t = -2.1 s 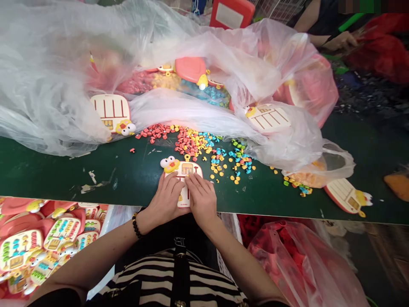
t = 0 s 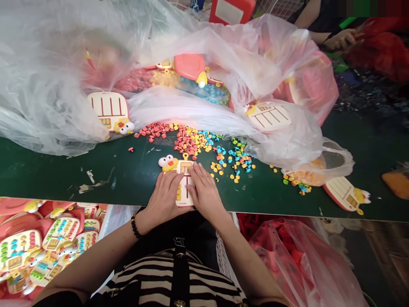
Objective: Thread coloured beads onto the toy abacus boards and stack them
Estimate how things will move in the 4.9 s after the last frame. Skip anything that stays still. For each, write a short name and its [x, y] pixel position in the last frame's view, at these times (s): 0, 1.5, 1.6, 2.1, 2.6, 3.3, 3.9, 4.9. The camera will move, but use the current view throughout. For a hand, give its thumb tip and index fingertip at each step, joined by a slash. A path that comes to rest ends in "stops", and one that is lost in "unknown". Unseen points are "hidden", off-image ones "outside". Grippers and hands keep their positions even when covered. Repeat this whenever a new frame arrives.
blue bead: hidden hidden hidden [196, 181] [193, 189] stops
left hand: [190, 202]/[184, 174] [192, 204]/[188, 176] [193, 206]/[190, 172] [196, 206]/[195, 179] [198, 201]/[191, 178] [197, 202]/[190, 180] [196, 202]/[191, 181] [202, 200]/[201, 171]
right hand: [186, 186]/[185, 167] [194, 157]/[194, 161] [194, 161]/[194, 166] [230, 159]/[227, 155] [192, 175]/[183, 169] [193, 165]/[187, 164] [194, 163]/[188, 163] [222, 152]/[218, 149]

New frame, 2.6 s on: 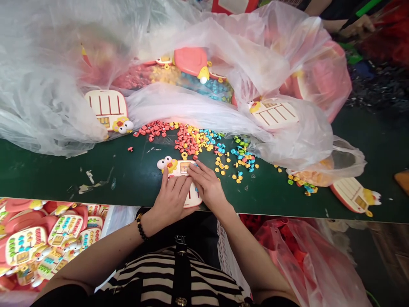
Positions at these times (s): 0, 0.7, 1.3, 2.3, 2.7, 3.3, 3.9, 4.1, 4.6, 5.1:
blue bead: hidden hidden hidden hidden [232, 151] [195, 172] [196, 170] hidden hidden hidden
left hand: [198, 202]/[192, 178] [197, 203]/[191, 181] [197, 203]/[192, 181] [203, 200]/[201, 171] [203, 200]/[204, 174] [198, 204]/[195, 177] [192, 207]/[190, 182] stops
right hand: [192, 175]/[183, 169] [193, 165]/[187, 164] [194, 163]/[188, 163] [223, 151]/[220, 148] [227, 151]/[227, 147] [198, 172]/[194, 168] [199, 168]/[194, 167] [202, 161]/[199, 162] [207, 157]/[206, 155] [305, 187]/[304, 190]

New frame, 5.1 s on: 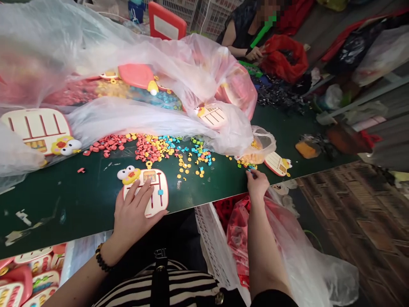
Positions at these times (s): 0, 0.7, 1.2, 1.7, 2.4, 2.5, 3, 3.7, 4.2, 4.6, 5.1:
blue bead: [160, 192] [160, 192] hidden hidden hidden hidden hidden [149, 192] [152, 202] stops
blue bead: hidden hidden hidden hidden hidden hidden hidden [152, 179] [151, 196] [151, 196] hidden
blue bead: hidden hidden hidden hidden hidden hidden hidden hidden [156, 174] [155, 178] [153, 183]
left hand: [162, 205]/[156, 186] [163, 206]/[154, 186] [162, 204]/[150, 181] [163, 206]/[156, 187] [161, 207]/[155, 186] [163, 206]/[155, 180] [164, 204]/[154, 180] [160, 206]/[151, 182] [161, 205]/[147, 180] [160, 205]/[149, 180] [160, 208]/[158, 184]
right hand: [248, 165]/[249, 167] [157, 170]/[150, 168] [153, 196]/[146, 182] [158, 188]/[155, 185] [181, 149]/[176, 149] [184, 148]/[179, 149] [157, 177]/[148, 172] [157, 177]/[149, 165] [160, 175]/[154, 172] [150, 181]/[144, 179] [180, 146]/[174, 145]

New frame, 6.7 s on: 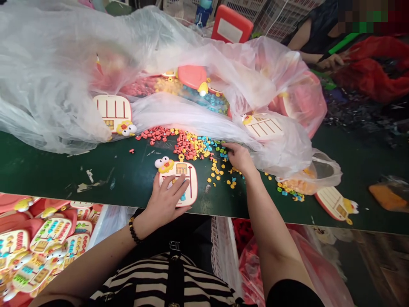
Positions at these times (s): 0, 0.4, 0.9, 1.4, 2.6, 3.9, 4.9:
green bead: hidden hidden hidden hidden [190, 176] [190, 179] [190, 198]
right hand: [228, 151]/[217, 144] [216, 151]/[210, 145] [205, 151]/[204, 150] [192, 169]/[183, 167] [188, 166]/[182, 166] [191, 168]/[185, 169] [194, 179]/[185, 178]

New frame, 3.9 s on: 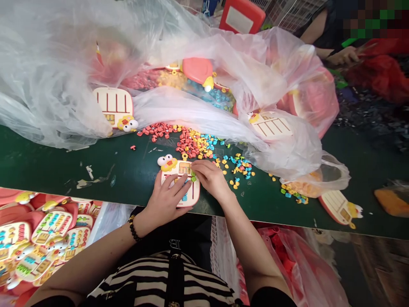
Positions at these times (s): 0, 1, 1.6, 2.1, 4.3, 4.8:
green bead: [194, 178] [193, 198] [193, 198] [193, 198] hidden hidden
green bead: hidden [193, 178] [194, 187] [194, 187] hidden hidden
left hand: [191, 203]/[191, 183] [190, 203]/[188, 181] [190, 204]/[188, 182] [191, 203]/[189, 182] [164, 75]/[162, 66] unknown
right hand: [194, 167]/[189, 168] [197, 179]/[188, 178] [220, 164]/[217, 163] [197, 167]/[194, 165] [228, 196]/[221, 190] [228, 196]/[222, 190]

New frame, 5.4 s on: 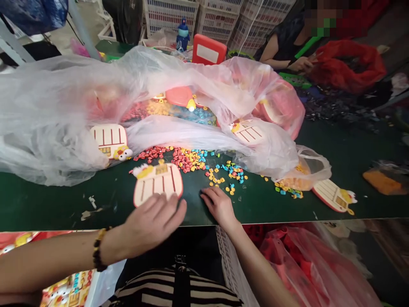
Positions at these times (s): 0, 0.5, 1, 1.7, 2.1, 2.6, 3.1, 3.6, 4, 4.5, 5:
cream and red chick abacus board: [158, 184] [177, 207] [175, 206] [186, 199] stops
left hand: [172, 213]/[184, 204] [191, 233]/[190, 215] [182, 229]/[187, 213] [194, 221]/[195, 206] [193, 222]/[195, 207] [193, 223]/[196, 208] [194, 225]/[191, 195] [192, 224]/[183, 202] [193, 225]/[187, 195] [194, 224]/[188, 203] [195, 224]/[187, 206]
right hand: [206, 192]/[201, 189] [186, 168]/[183, 168] [188, 168]/[184, 166] [195, 182]/[190, 181] [196, 181]/[191, 179] [199, 191]/[194, 192] [197, 182]/[194, 181] [198, 198]/[192, 188] [197, 168]/[190, 167] [196, 188]/[192, 178] [200, 189]/[194, 179]

